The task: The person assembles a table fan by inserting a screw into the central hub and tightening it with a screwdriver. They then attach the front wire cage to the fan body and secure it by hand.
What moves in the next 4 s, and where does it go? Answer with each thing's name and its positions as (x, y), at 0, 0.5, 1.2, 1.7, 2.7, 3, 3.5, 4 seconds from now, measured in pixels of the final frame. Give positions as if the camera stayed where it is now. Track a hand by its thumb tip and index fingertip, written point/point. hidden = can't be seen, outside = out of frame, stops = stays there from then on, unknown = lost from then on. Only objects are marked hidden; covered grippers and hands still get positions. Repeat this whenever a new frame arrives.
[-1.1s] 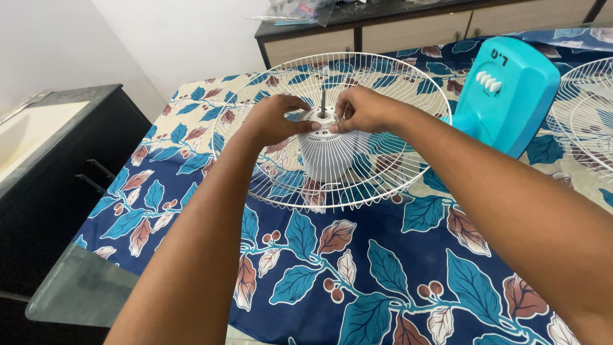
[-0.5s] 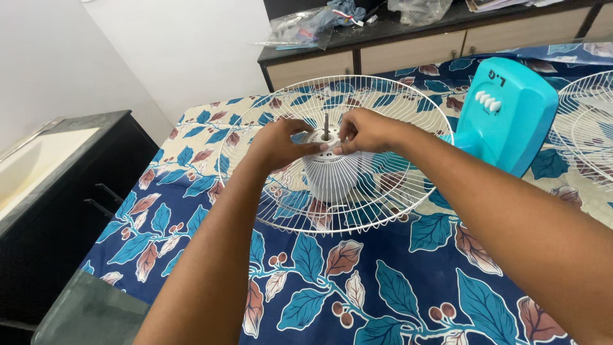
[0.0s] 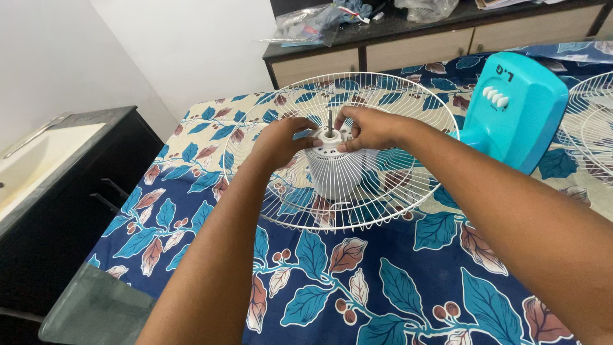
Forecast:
right hand: (340, 152)/(340, 128) (339, 156)/(342, 132) (339, 155)/(347, 138) (337, 155)/(329, 128) (338, 156)/(347, 135) (338, 155)/(349, 140) (336, 157)/(322, 130) (338, 157)/(333, 128)

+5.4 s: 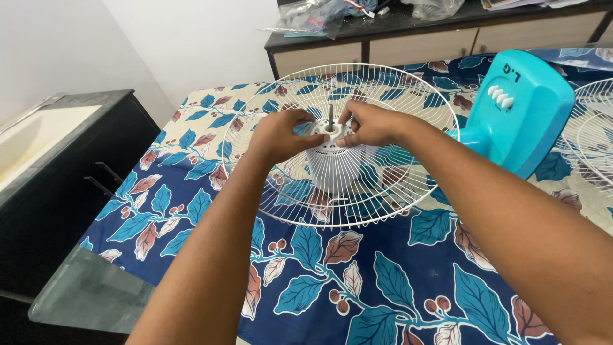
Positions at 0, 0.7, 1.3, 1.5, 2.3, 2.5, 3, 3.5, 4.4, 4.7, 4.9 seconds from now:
left hand: (323, 142)/(309, 121) (321, 144)/(312, 121) (322, 143)/(313, 122) (320, 140)/(312, 122) (325, 145)/(308, 121) (324, 146)/(313, 122) (317, 138)/(313, 124) (316, 128)/(309, 126) (336, 144)/(312, 134) (332, 147)/(319, 131) (330, 145)/(319, 134)
right hand: (339, 147)/(345, 124) (339, 148)/(348, 131) (336, 147)/(325, 122) (339, 146)/(333, 119) (338, 146)/(343, 122) (339, 147)/(346, 127) (343, 143)/(347, 134) (352, 150)/(338, 139) (345, 152)/(344, 125) (346, 152)/(344, 127) (347, 152)/(344, 132)

